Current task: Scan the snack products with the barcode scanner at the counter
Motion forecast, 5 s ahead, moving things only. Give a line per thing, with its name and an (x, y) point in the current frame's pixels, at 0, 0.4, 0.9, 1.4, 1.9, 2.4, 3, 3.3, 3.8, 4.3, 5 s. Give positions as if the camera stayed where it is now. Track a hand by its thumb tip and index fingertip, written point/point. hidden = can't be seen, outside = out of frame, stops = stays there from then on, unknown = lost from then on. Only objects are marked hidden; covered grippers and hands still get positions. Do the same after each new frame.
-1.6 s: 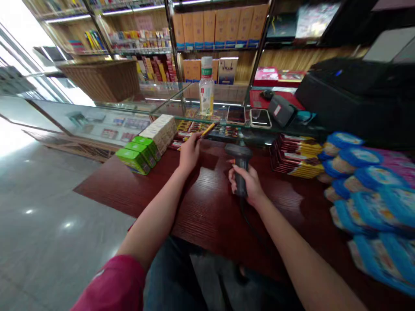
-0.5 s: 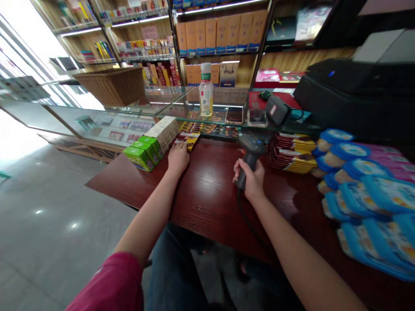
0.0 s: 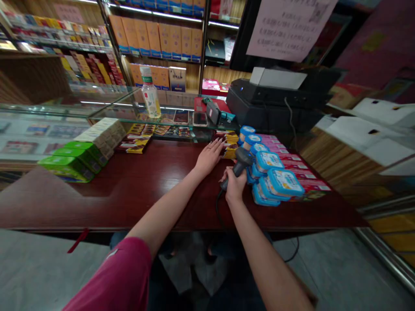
black handheld barcode scanner: (239, 166) (222, 163) (188, 155) (187, 156) (190, 157) (189, 157) (191, 157) (211, 155) (231, 166) (194, 162) (182, 159)
yellow and maroon snack packet: (226, 144) (183, 144) (166, 138) (168, 138) (138, 140) (136, 140) (138, 139) (134, 140) stops
yellow and maroon snack packet: hidden hidden hidden hidden hidden hidden hidden hidden (223, 149) (168, 140) (166, 139)
left hand: (220, 156)/(226, 144) (174, 152)/(176, 148) (165, 149)/(165, 143) (165, 150)/(165, 143) (130, 146)/(136, 141) (139, 148)/(140, 141) (149, 144)/(143, 138) (171, 152)/(169, 138) (214, 156)/(222, 150) (166, 152)/(165, 148) (164, 151)/(163, 145)
right hand: (226, 166)/(235, 162) (211, 166)/(216, 160) (178, 160)/(180, 156) (178, 160)/(182, 158) (181, 160)/(184, 156) (181, 159)/(183, 156) (183, 157)/(185, 156) (201, 157)/(208, 154) (220, 167)/(228, 163) (185, 166)/(187, 161) (172, 163)/(176, 161)

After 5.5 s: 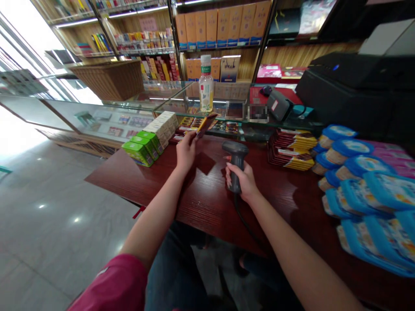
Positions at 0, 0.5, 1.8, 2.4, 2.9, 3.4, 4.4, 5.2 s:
black handheld barcode scanner: (237, 162) (235, 161) (309, 176) (268, 170) (235, 158) stops
yellow and maroon snack packet: (205, 125) (186, 135) (184, 132) (184, 132) (184, 132) (184, 132) hidden hidden
yellow and maroon snack packet: hidden hidden (287, 153) (228, 139) (217, 134) (208, 127) (188, 130) (188, 130)
left hand: (196, 140)/(199, 133) (176, 148)/(183, 139) (271, 165)/(281, 149) (219, 144)/(221, 142) (211, 142)/(211, 138) (198, 134)/(203, 129) (194, 137)/(192, 132) (194, 135)/(190, 131)
right hand: (226, 163)/(228, 159) (225, 163)/(226, 159) (289, 178)/(299, 169) (257, 177)/(255, 166) (226, 164)/(227, 159) stops

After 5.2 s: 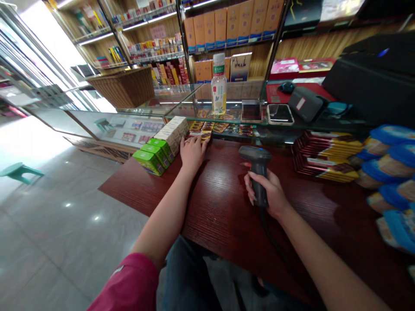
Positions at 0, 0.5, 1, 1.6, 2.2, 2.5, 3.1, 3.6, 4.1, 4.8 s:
black handheld barcode scanner: (258, 168) (267, 164) (362, 202) (275, 165) (260, 167) (269, 167) (267, 168) (296, 170) (373, 216) (279, 183)
yellow and maroon snack packet: hidden hidden (323, 164) (223, 140) (231, 138) (203, 137) (199, 137) stops
left hand: (206, 140)/(202, 136) (210, 142)/(203, 132) (317, 176)/(336, 164) (221, 149)/(221, 146) (226, 149)/(228, 142) (197, 145)/(201, 137) (192, 155)/(198, 144) (199, 156)/(205, 141) (311, 177)/(331, 163) (226, 152)/(227, 151)
right hand: (248, 173)/(246, 166) (255, 170)/(257, 162) (330, 198)/(347, 191) (266, 172)/(262, 164) (248, 173)/(247, 169) (258, 170)/(253, 165) (257, 169)/(252, 165) (289, 168)/(282, 162) (351, 220)/(345, 193) (272, 186)/(262, 176)

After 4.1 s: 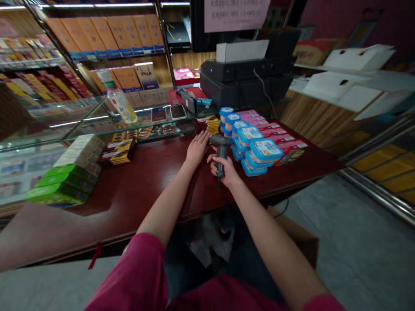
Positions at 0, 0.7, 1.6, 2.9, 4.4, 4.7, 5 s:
black handheld barcode scanner: (221, 152) (181, 156) (168, 158) (171, 155) (179, 152) (169, 151) (169, 152)
yellow and maroon snack packet: hidden (152, 145) (129, 139) (117, 143) (114, 149) stops
left hand: (206, 146)/(211, 134) (149, 152)/(150, 151) (129, 151)/(130, 146) (130, 148)/(122, 144) (154, 150)/(153, 147) (146, 150)/(145, 147) (149, 150)/(150, 147)
right hand: (213, 158)/(213, 147) (176, 159)/(173, 157) (159, 164)/(162, 161) (164, 158)/(164, 158) (173, 159)/(172, 155) (163, 155)/(162, 154) (162, 156)/(163, 157)

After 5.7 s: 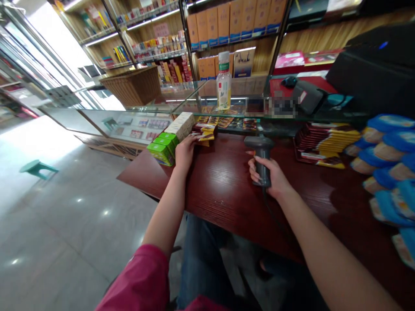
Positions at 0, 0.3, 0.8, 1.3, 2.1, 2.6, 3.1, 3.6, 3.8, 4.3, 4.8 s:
black handheld barcode scanner: (261, 155) (263, 155) (263, 156) (318, 164) (348, 173) (270, 156) (264, 157) (267, 159) stops
yellow and maroon snack packet: (322, 161) (322, 161) (322, 161) (322, 161) (289, 154) (232, 136) (236, 136) (225, 123) (207, 127) stops
left hand: (194, 144)/(200, 139) (200, 145)/(203, 135) (203, 149)/(204, 137) (248, 161)/(256, 147) (276, 159)/(284, 155) (226, 140)/(228, 138) (233, 141)/(234, 136) (217, 133)/(220, 126) (200, 133)/(204, 127) (203, 141)/(206, 132) (208, 134)/(207, 127)
right hand: (254, 158)/(249, 155) (256, 158)/(251, 154) (255, 158)/(252, 154) (296, 169)/(304, 161) (330, 175)/(327, 167) (262, 160)/(259, 153) (253, 165)/(254, 160) (256, 164)/(255, 158) stops

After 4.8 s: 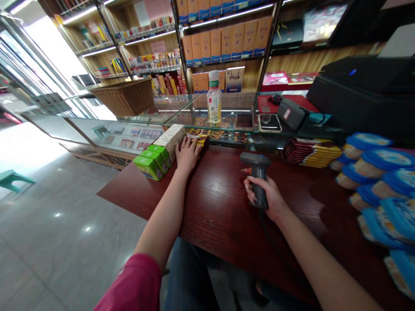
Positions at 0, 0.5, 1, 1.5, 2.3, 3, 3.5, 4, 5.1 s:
black handheld barcode scanner: (257, 174) (279, 169) (354, 200) (354, 197) (239, 172) (241, 172) (243, 172) (275, 163) (329, 172)
yellow and maroon snack packet: hidden hidden (338, 146) (314, 145) (212, 148) (195, 141) (195, 143) (196, 142) (211, 143)
left hand: (199, 146)/(199, 139) (205, 146)/(203, 136) (292, 163)/(305, 147) (281, 148)/(289, 142) (214, 153)/(212, 151) (191, 150)/(196, 143) (191, 158)/(197, 146) (198, 159)/(197, 142) (273, 151)/(278, 145)
right hand: (247, 177)/(246, 171) (263, 175)/(268, 163) (333, 201)/(329, 190) (336, 198)/(330, 186) (232, 175)/(227, 171) (233, 180)/(229, 169) (235, 179)/(231, 169) (264, 172)/(266, 165) (311, 178)/(309, 172)

